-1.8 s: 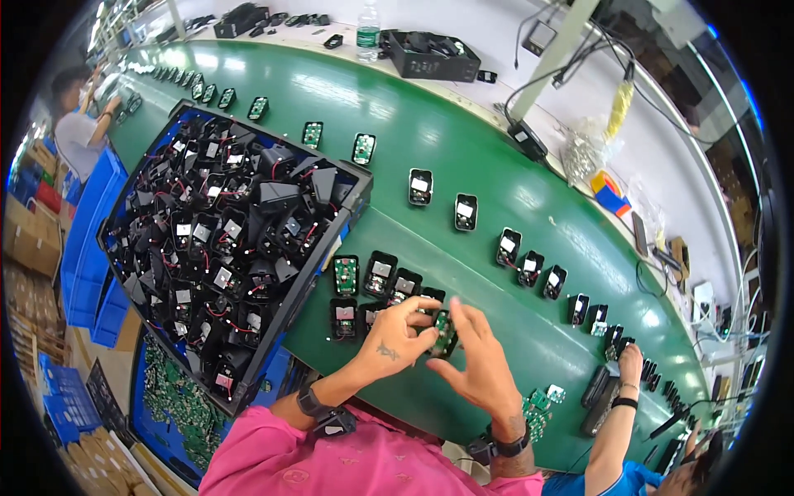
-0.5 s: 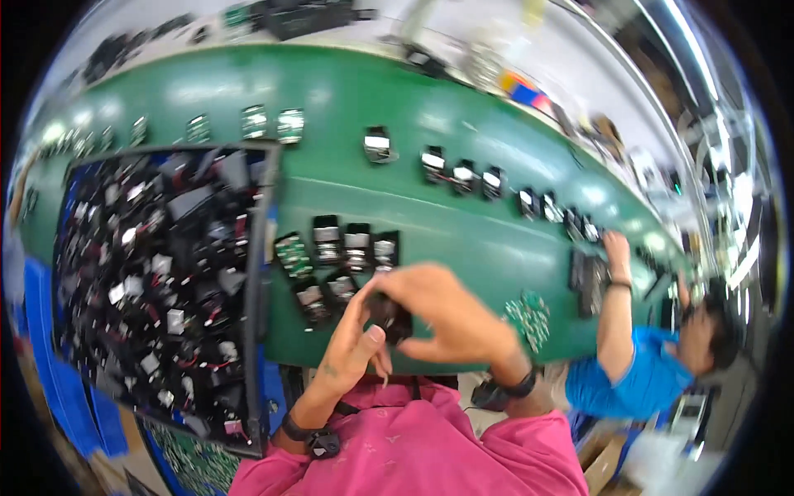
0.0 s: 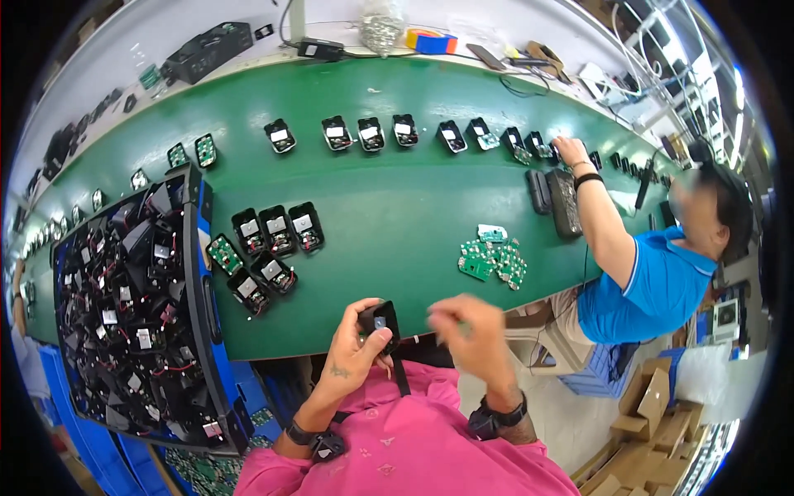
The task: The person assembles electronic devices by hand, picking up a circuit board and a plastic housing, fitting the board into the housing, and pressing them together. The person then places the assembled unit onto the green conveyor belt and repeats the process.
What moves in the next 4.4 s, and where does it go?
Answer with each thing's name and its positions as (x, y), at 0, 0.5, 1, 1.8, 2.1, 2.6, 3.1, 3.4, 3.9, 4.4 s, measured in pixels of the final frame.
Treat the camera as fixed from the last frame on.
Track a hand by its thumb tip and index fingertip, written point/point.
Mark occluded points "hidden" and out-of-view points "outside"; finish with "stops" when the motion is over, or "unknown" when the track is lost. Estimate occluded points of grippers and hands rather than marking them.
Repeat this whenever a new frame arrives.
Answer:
black plastic housing: (378, 325) (385, 291) (393, 279) (380, 262) (370, 257) (365, 254) (374, 257) (362, 256) (361, 260) (374, 255)
green circuit board: hidden (487, 269) (406, 302) (386, 282) (380, 276) (380, 273) (381, 283) (375, 273) (378, 274) (388, 282)
left hand: (386, 328)/(374, 302) (375, 287)/(383, 278) (384, 280)/(392, 273) (387, 287)/(369, 248) (376, 286)/(359, 239) (376, 280)/(354, 236) (379, 291)/(365, 239) (373, 283)/(351, 239) (387, 293)/(362, 242) (380, 276)/(378, 235)
right hand: (433, 319)/(434, 307) (494, 276)/(492, 282) (423, 290)/(427, 303) (401, 268)/(396, 273) (398, 272)/(401, 275) (394, 281)/(399, 280) (398, 289)/(402, 287) (384, 283)/(387, 283) (394, 272)/(393, 271) (394, 264)/(404, 276)

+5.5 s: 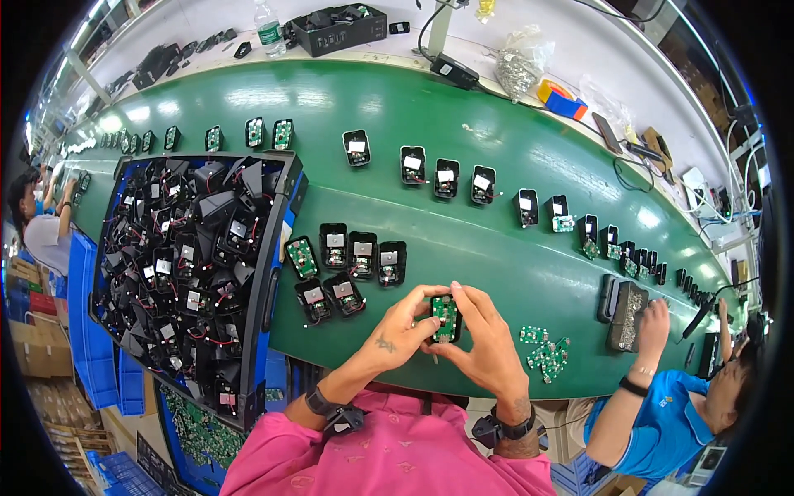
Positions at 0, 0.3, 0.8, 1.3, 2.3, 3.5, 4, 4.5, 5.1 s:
black plastic housing: (444, 317) (439, 320) (436, 317) (434, 307) (428, 288) (435, 302) (419, 298) (308, 125) (289, 140)
black plastic housing: (356, 149) (356, 149) (356, 149) (356, 149) (356, 149) (356, 149) (356, 149) (339, 146) (327, 145)
green circuit board: (443, 317) (438, 320) (435, 315) (434, 306) (428, 287) (435, 302) (419, 301) (306, 126) (289, 140)
left hand: (435, 320)/(445, 290) (434, 321)/(442, 293) (429, 321)/(440, 292) (430, 308)/(442, 279) (427, 281)/(448, 274) (438, 296)/(441, 262) (421, 288)/(413, 258) (362, 314)/(361, 289) (362, 323)/(363, 299)
right hand: (441, 344)/(455, 285) (438, 349)/(443, 288) (447, 325)/(446, 289) (449, 306)/(454, 271) (459, 291)/(450, 258) (453, 293)/(453, 258) (433, 332)/(421, 263) (328, 152)/(317, 111) (346, 173)/(338, 128)

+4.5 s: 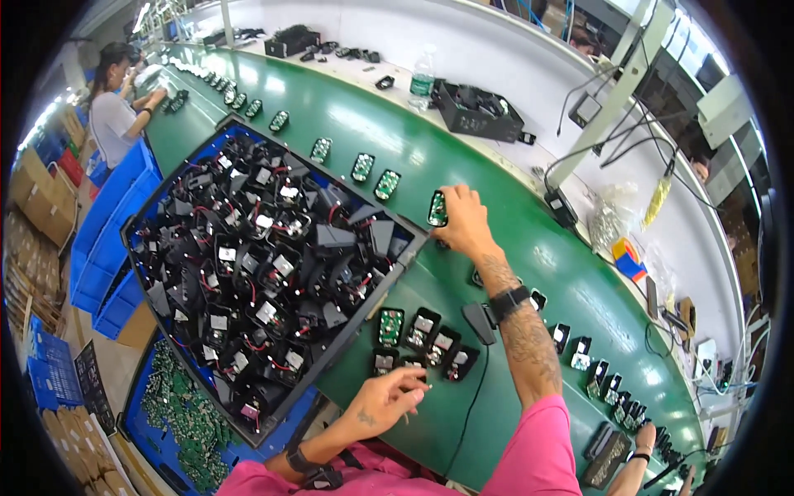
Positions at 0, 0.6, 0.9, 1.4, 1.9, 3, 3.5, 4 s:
black plastic housing: (439, 208) (412, 209) stops
black plastic housing: (450, 236) (445, 235) (424, 380) (440, 426) (435, 420) (460, 457) (466, 452) (463, 450)
green circuit board: (438, 208) (412, 208) stops
green circuit board: hidden hidden hidden hidden (458, 458) (486, 465) (471, 464) (466, 459)
left hand: (418, 392)/(422, 370) (415, 399)/(419, 378) (410, 382)/(416, 358) (453, 423)/(456, 414) (445, 410)/(452, 411) (475, 435)/(473, 452) (473, 473)/(479, 445) (464, 465)/(477, 442)
right hand: (435, 235)/(442, 193) (440, 259)/(449, 215) (425, 405)/(433, 346) (498, 449)/(515, 441) (441, 468)/(472, 451) (484, 474)/(495, 466) (472, 473)/(477, 465) (481, 472)/(482, 464)

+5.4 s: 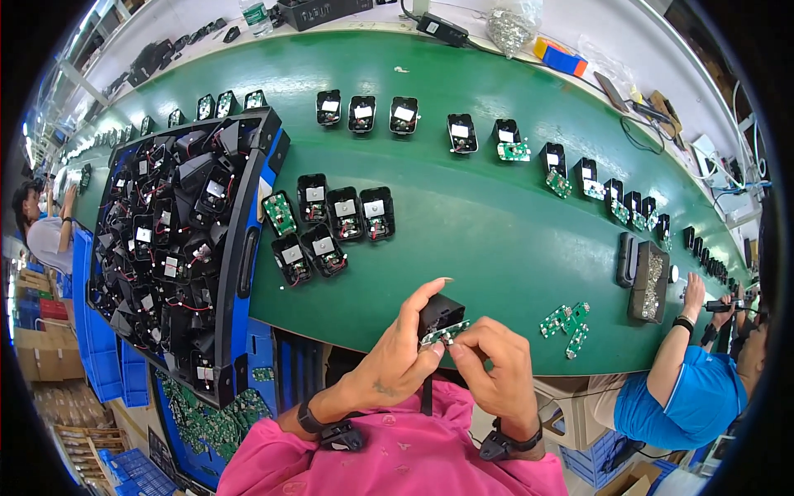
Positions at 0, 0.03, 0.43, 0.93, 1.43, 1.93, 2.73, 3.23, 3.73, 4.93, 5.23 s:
black plastic housing: (440, 317) (440, 317) (446, 326) (423, 308) (417, 297) (434, 256) (442, 260) (440, 261) (435, 260) (273, 77) (266, 104)
green circuit board: (444, 334) (443, 333) (445, 343) (433, 322) (420, 308) (435, 287) (442, 261) (439, 261) (434, 259) (272, 78) (266, 104)
left hand: (434, 346)/(434, 281) (435, 347)/(435, 281) (437, 354)/(446, 288) (428, 335)/(427, 284) (427, 323)/(438, 273) (423, 287)/(444, 249) (431, 282)/(440, 243) (425, 275)/(430, 242) (423, 274)/(429, 238) (325, 274)/(326, 236) (317, 274)/(316, 234)
right hand: (454, 349)/(459, 349) (454, 350)/(459, 350) (456, 353)/(460, 352) (452, 325)/(457, 325) (438, 311)/(437, 317) (437, 290)/(449, 302) (447, 269)/(458, 286) (448, 263)/(451, 254) (443, 263)/(441, 240) (292, 109)/(295, 67) (287, 123)/(286, 80)

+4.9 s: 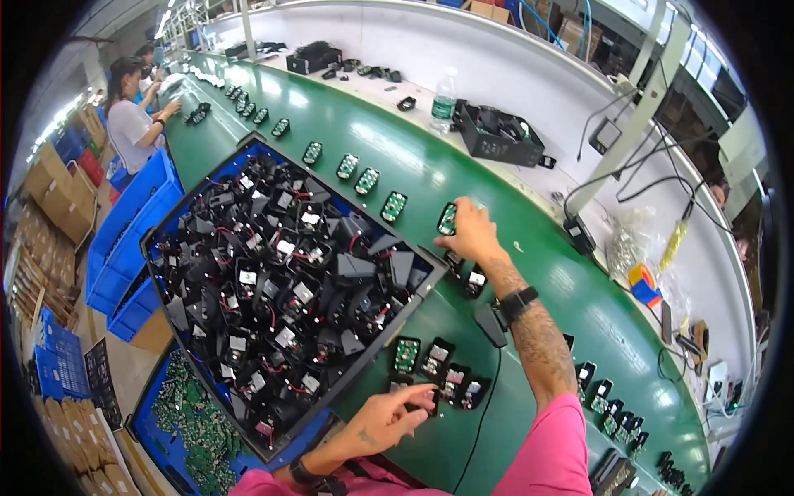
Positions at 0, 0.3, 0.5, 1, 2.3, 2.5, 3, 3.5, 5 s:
black plastic housing: (449, 218) (424, 229) (419, 223) stops
black plastic housing: (454, 258) (454, 258) (454, 258) (456, 250) (429, 325) stops
black plastic housing: (505, 300) (505, 300) (505, 300) (505, 300) (505, 300) (500, 296) (463, 437) (466, 441) (481, 438)
green circuit board: (448, 218) (424, 229) (419, 223) stops
green circuit board: hidden hidden hidden hidden hidden hidden hidden (527, 489) (479, 445)
left hand: (420, 417)/(431, 387) (412, 412)/(422, 380) (411, 415)/(422, 384) (394, 409)/(399, 381) (446, 385)/(445, 354) (465, 416)/(471, 379) (477, 436)/(481, 401) (481, 432)/(482, 423) (477, 450)/(494, 423)
right hand: (440, 245)/(461, 206) (426, 248)/(442, 206) (447, 278)/(450, 230) (453, 275)/(447, 240) (482, 319)/(489, 281) (493, 313)/(508, 276) (451, 463)/(487, 432) (518, 493)/(539, 486) (486, 454)/(492, 445)

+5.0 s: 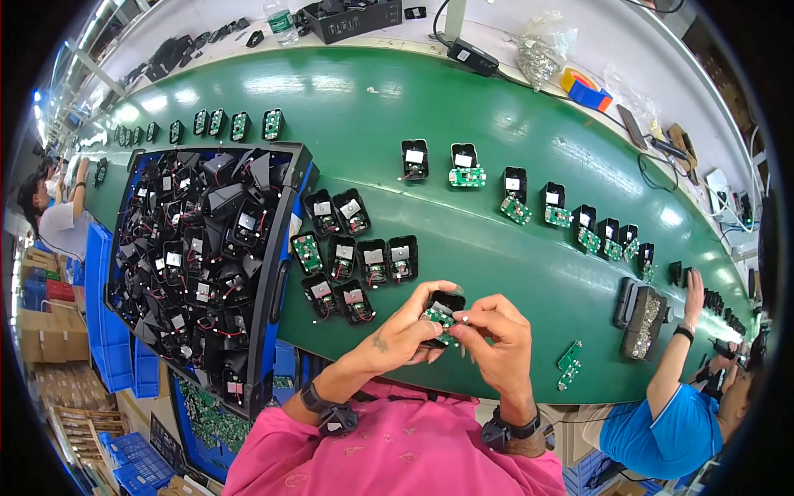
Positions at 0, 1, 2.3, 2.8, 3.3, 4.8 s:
black plastic housing: (444, 312) (440, 314) (447, 305) (446, 317) (445, 316) (352, 333)
green circuit board: (442, 322) (442, 333) (458, 317) (445, 337) (445, 315) (363, 327)
left hand: (438, 329)/(452, 290) (436, 341)/(437, 281) (448, 328)/(453, 279) (435, 326)/(456, 279) (432, 329)/(446, 287) (362, 336)/(356, 294)
right hand: (456, 331)/(456, 317) (455, 348)/(456, 346) (465, 323)/(461, 326) (448, 331)/(461, 337) (449, 312)/(461, 320) (368, 367)/(349, 304)

